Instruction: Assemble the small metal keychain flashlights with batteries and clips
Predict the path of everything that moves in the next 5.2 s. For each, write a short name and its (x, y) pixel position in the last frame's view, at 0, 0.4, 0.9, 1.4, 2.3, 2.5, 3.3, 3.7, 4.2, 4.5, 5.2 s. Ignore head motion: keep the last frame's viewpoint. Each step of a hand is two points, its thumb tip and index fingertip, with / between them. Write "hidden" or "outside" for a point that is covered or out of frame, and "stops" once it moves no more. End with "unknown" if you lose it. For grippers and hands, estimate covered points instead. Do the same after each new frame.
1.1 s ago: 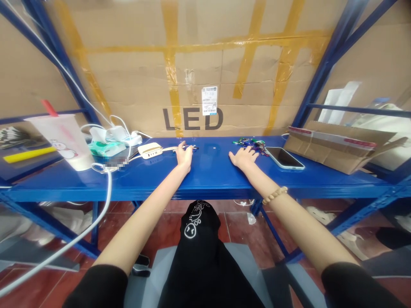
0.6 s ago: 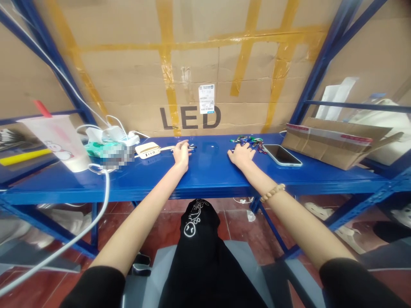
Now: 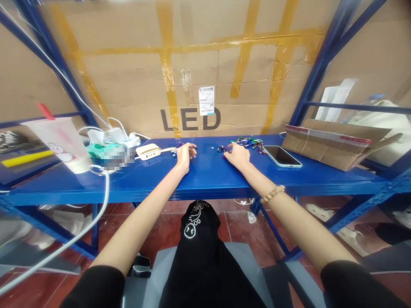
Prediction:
purple keychain flashlight: (223, 149) (216, 146) (207, 148) (205, 151) (210, 151) (210, 151) (210, 153) stops
black carabiner clip with end cap: (220, 151) (211, 150) hidden hidden hidden hidden hidden hidden hidden hidden hidden
left hand: (192, 140)/(196, 145) (194, 140)/(197, 144) (203, 143)/(201, 146) (204, 143)/(203, 149) (209, 147)/(206, 152) (209, 147)/(206, 152) (194, 140)/(202, 146) stops
right hand: (226, 153)/(228, 148) (219, 148)/(216, 144) (213, 149)/(208, 146) (207, 153)/(204, 152) (207, 150)/(211, 158) (207, 150)/(211, 158) (206, 153)/(208, 157) (205, 154)/(207, 156) (204, 154)/(207, 156) stops

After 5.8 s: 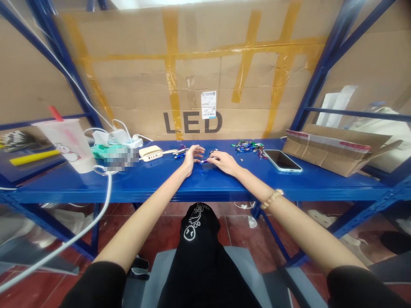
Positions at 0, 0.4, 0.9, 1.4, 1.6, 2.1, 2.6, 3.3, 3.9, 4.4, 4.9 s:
right hand: (206, 158)/(209, 163) (205, 158)/(210, 163) (205, 158)/(211, 163) (204, 162)/(210, 163) (204, 161)/(210, 162) (208, 155)/(207, 156) stops

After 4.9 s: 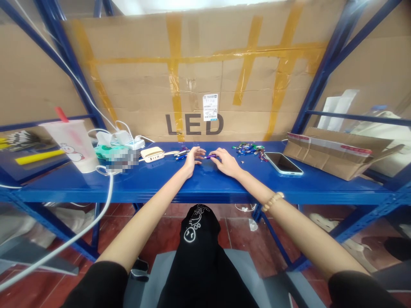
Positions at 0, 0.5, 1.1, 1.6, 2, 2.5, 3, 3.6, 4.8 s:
purple keychain flashlight: (211, 157) (211, 156) (212, 157) (212, 158) (212, 158) (213, 157) (209, 156) (192, 155) (188, 155)
small silver button battery: (243, 162) (243, 162) (243, 162) (243, 162) (243, 162) (243, 162) (243, 162) hidden (223, 158)
left hand: (198, 146)/(205, 152) (198, 146)/(205, 152) (198, 146)/(205, 152) (198, 146)/(205, 152) (199, 146)/(205, 153) (198, 146)/(206, 153) (207, 154)/(208, 153) (192, 152)/(189, 151) (176, 145)/(171, 144)
right hand: (212, 157)/(208, 157) (213, 156)/(209, 155) (209, 157)/(207, 158) (209, 158)/(208, 160) (210, 157)/(208, 160) (207, 159)/(209, 160) (213, 157)/(208, 155) (230, 156)/(233, 153) (223, 158)/(224, 158)

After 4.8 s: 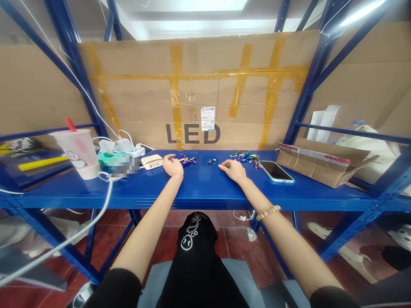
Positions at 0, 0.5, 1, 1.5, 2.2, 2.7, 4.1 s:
black flashlight body: (172, 160) (194, 162) hidden hidden (213, 159) (209, 163) (210, 167)
small silver button battery: (220, 166) (219, 170) (215, 170) (217, 154) (221, 162) (227, 162) (222, 163)
left hand: (176, 153)/(171, 153) (194, 161)/(198, 163) (209, 172)/(212, 177) (208, 173)/(209, 174) (216, 158)/(218, 161) (211, 163)/(214, 165) (215, 166)/(211, 171)
right hand: (220, 166)/(221, 166) (218, 170)/(218, 168) (215, 170)/(217, 171) (218, 155)/(220, 157) (223, 163)/(223, 165) (253, 157)/(249, 157) (222, 166)/(222, 165)

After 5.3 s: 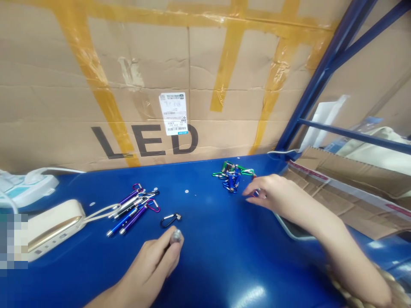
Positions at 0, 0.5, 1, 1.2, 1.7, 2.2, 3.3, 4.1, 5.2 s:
black flashlight body: (173, 240) (174, 242) (176, 250) (176, 249) (184, 243) (188, 253) (147, 224) (159, 217) (162, 240)
black carabiner clip with end cap: (170, 221) (170, 221) (170, 221) (170, 221) (170, 221) (170, 221) (174, 225) (195, 207) (176, 233)
small silver button battery: hidden (254, 200) (224, 209) (222, 209) (207, 217) (193, 249) hidden hidden hidden
left hand: (179, 239)/(174, 262) (182, 240)/(177, 264) (187, 248)/(178, 269) (187, 245)/(179, 266) (185, 244)/(193, 251) (191, 253)/(192, 265) (165, 219)/(157, 225) (164, 214)/(171, 231) (173, 229)/(177, 245)
right hand: (248, 202)/(243, 200) (255, 202)/(250, 201) (224, 216)/(220, 206) (223, 211)/(221, 210) (209, 220)/(207, 221) (195, 252)/(194, 249) (181, 230)/(176, 228) (199, 197)/(197, 202) (190, 238)/(174, 228)

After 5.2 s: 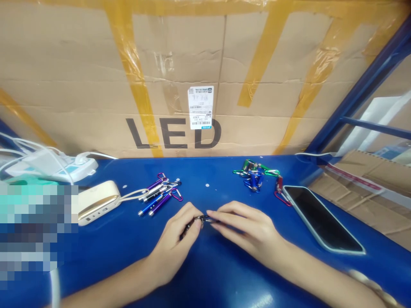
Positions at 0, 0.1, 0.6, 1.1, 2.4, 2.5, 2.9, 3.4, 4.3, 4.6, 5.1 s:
black flashlight body: (190, 225) (190, 225) (200, 226) (193, 224) (197, 223) (197, 223) (198, 225) (197, 224) (200, 226) (199, 230) (198, 233)
black carabiner clip with end cap: (207, 220) (208, 221) (211, 220) (213, 219) (211, 222) (211, 222) (212, 224) (211, 225) (213, 226) (211, 220) (208, 218)
left hand: (201, 216)/(203, 232) (202, 217)/(205, 233) (209, 224)/(208, 237) (202, 218)/(203, 231) (201, 219)/(210, 220) (202, 220)/(211, 220) (201, 222)/(211, 223) (202, 220)/(206, 228) (202, 223)/(207, 227) (208, 228)/(203, 233) (208, 227)/(207, 236)
right hand: (218, 227)/(204, 216) (217, 228)/(204, 218) (214, 218)/(213, 220) (212, 224)/(204, 222) (213, 230)/(208, 226) (214, 229)/(209, 225) (214, 233)/(211, 232) (210, 230)/(209, 243) (216, 233)/(213, 237) (216, 230)/(209, 224) (212, 225)/(205, 225)

